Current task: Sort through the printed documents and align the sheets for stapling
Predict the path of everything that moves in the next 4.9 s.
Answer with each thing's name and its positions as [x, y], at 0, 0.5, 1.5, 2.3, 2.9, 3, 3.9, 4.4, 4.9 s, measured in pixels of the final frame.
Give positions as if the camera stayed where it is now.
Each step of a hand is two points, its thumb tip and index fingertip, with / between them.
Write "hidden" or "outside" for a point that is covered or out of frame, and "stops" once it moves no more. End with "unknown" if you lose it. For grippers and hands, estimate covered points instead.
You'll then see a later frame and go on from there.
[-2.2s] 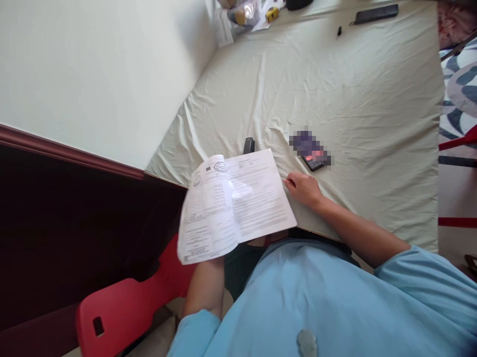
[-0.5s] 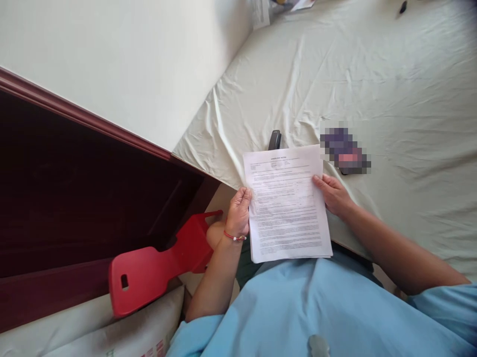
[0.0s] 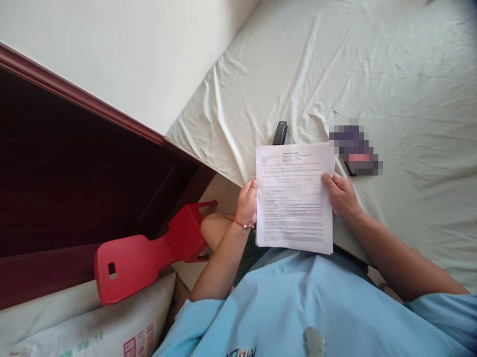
left hand: [260, 180]/[260, 187] [264, 183]/[270, 184] [262, 213]/[266, 214] [258, 161]/[258, 171] [266, 160]/[262, 165] [264, 160]/[264, 164] [272, 158]/[270, 160] stops
right hand: [321, 174]/[313, 174] [325, 170]/[317, 168] [326, 171]/[318, 170] [321, 175]/[313, 176] [320, 175]/[314, 178] [320, 175]/[314, 177] [320, 180]/[320, 167] [287, 157]/[279, 156] [285, 149]/[283, 153]

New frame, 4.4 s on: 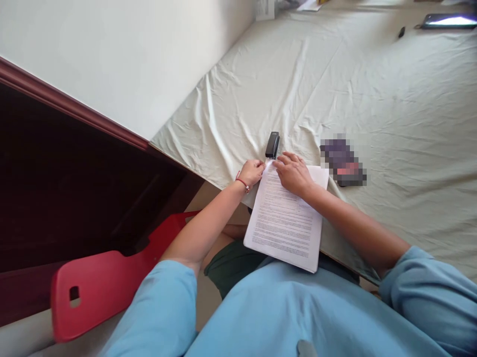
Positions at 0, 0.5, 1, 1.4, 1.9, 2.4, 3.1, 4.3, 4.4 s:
left hand: [266, 167]/[266, 171] [265, 167]/[265, 172] [266, 163]/[266, 170] [269, 167]/[263, 165] [269, 161]/[269, 162] [268, 166]/[269, 169] [268, 167]/[267, 168] [260, 179]/[259, 182] [254, 181]/[254, 184]
right hand: [280, 168]/[272, 166] [277, 159]/[275, 163] [276, 158]/[275, 163] [276, 158]/[275, 161] [278, 155]/[277, 160] [279, 154]/[278, 159] [279, 154]/[278, 159] [301, 173]/[299, 158] [310, 181]/[315, 164]

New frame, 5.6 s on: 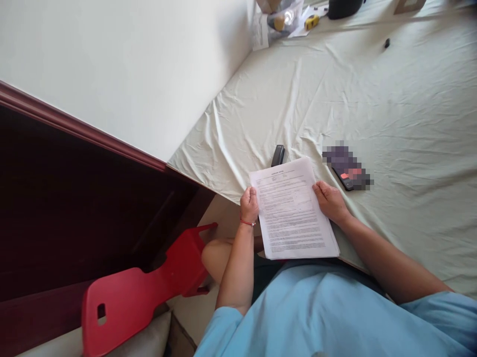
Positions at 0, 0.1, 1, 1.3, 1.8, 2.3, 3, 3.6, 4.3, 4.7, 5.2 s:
left hand: [253, 188]/[257, 196] [254, 188]/[258, 195] [254, 190]/[260, 190] [254, 190]/[260, 191] [249, 190]/[256, 191] [247, 189]/[252, 191] [247, 189]/[251, 187] stops
right hand: [313, 185]/[318, 194] [313, 185]/[318, 194] [310, 188]/[307, 190] [310, 188]/[307, 191] stops

